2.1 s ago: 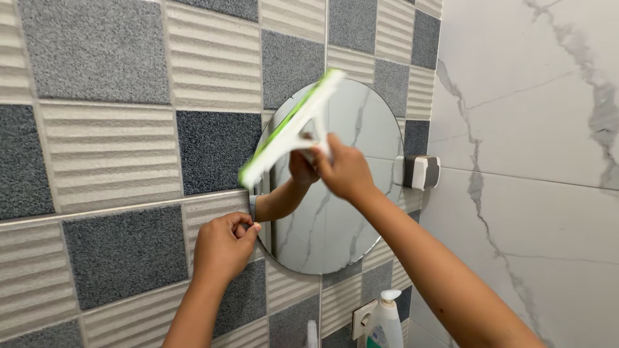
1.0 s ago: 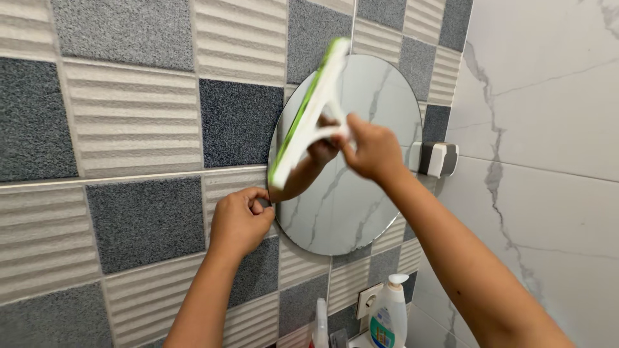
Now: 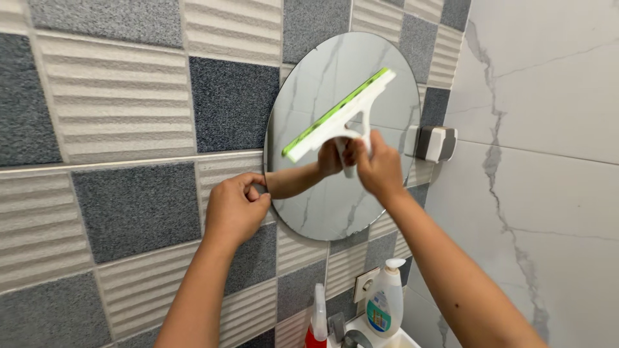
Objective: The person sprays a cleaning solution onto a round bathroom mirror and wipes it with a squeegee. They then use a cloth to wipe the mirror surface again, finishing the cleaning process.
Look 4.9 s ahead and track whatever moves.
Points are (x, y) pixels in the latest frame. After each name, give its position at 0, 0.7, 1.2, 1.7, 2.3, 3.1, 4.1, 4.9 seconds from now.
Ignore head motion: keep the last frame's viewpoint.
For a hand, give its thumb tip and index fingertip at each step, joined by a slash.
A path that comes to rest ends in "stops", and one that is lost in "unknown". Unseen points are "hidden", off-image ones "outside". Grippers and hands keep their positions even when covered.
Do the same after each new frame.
white squeegee with green blade: (344, 120) (338, 142) (332, 145) (326, 147) (322, 176) (373, 183) (367, 218) (393, 63)
left hand: (266, 197)/(266, 185) (266, 196)/(268, 186) (263, 196)/(267, 185) (262, 197)/(268, 186) (266, 183)/(266, 183) stops
right hand: (354, 139)/(359, 148) (354, 160)/(364, 163) (343, 162)/(358, 166) (340, 164)/(351, 165) (338, 194)/(344, 178) (375, 199)/(370, 205) (371, 233)/(371, 243) (396, 78)/(389, 101)

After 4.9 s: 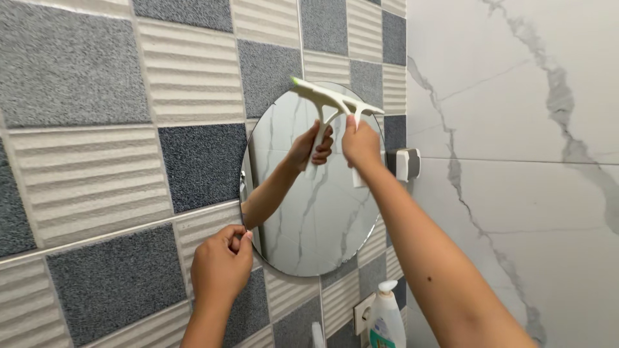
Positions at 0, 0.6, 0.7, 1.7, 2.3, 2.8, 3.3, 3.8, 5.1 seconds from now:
white squeegee with green blade: (346, 104) (344, 97) (337, 105) (338, 133) (359, 147) (357, 150) (342, 220) (343, 232) (311, 185)
right hand: (351, 117)/(350, 136) (354, 108)/(357, 131) (349, 115)/(352, 134) (347, 148)/(353, 162) (367, 159)/(372, 171) (365, 162)/(367, 181) (351, 238)/(351, 257) (361, 251)/(364, 269) (325, 202)/(334, 211)

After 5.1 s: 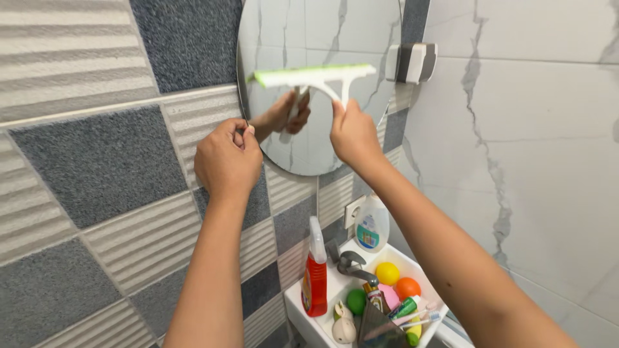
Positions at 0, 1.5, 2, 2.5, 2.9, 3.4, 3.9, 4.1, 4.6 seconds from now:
white squeegee with green blade: (321, 80) (334, 14) (306, 64) (299, 140) (292, 170) (303, 191) (373, 63) (367, 8) (338, 22)
left hand: (251, 131)/(247, 130) (243, 133)/(241, 129) (230, 134)/(240, 125) (229, 146)/(243, 147) (203, 158)/(222, 165) (194, 155)/(214, 163) (224, 86)/(227, 91) (221, 75)/(227, 84) (230, 82)/(228, 80)
right hand: (336, 101)/(344, 113) (348, 39)/(357, 61) (314, 95)/(321, 109) (307, 168)/(313, 178) (303, 190)/(312, 204) (323, 205)/(329, 220) (393, 86)/(389, 118) (382, 27)/(380, 71) (350, 39)/(347, 75)

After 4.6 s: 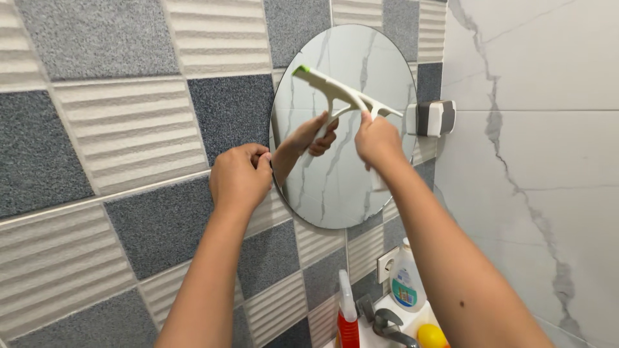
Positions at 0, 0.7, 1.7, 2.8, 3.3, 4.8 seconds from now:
white squeegee with green blade: (354, 99) (327, 217) (428, 107) (383, 147) (343, 215) (310, 295)
left hand: (268, 154)/(266, 152) (260, 161)/(268, 155) (267, 160)/(264, 154) (271, 160)/(269, 156) (272, 159)/(271, 156) outside
right hand: (365, 110)/(366, 137) (336, 236)/(345, 250) (440, 117)/(431, 141) (395, 157)/(397, 184) (359, 233)/(363, 263) (341, 308)/outside

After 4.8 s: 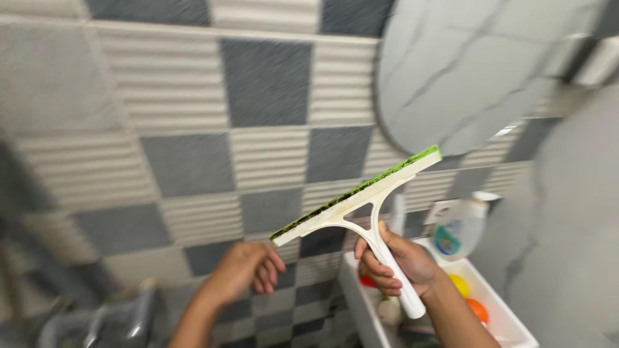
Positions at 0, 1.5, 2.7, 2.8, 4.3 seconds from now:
white squeegee with green blade: (362, 201) outside outside outside (397, 238)
right hand: (386, 223)/(363, 254) outside outside outside (425, 276)/(418, 275)

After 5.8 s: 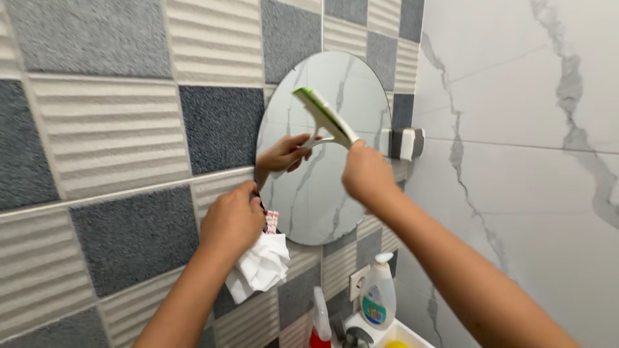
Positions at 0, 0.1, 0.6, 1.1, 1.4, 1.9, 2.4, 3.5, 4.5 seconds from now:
white squeegee with green blade: (335, 121) (326, 140) (309, 196) (304, 230) (394, 147) (368, 154) (314, 202) (335, 269) (322, 311)
white tissue and pink patterned cloth bunch: (261, 259) (260, 261) (256, 268) (249, 295) (252, 293) (259, 293) (268, 296) outside outside
left hand: (257, 199)/(254, 189) (256, 201)/(253, 191) (252, 213)/(252, 190) (249, 232)/(252, 218) (257, 235)/(257, 217) (262, 230)/(254, 209) (270, 235)/(259, 222) (255, 297)/(259, 288) outside
right hand: (357, 160)/(361, 151) (349, 180)/(355, 164) (332, 239)/(337, 208) (344, 270)/(339, 253) (405, 174)/(408, 182) (375, 189)/(379, 186) (336, 248)/(339, 241) (375, 277)/(373, 276) (340, 278)/(335, 274)

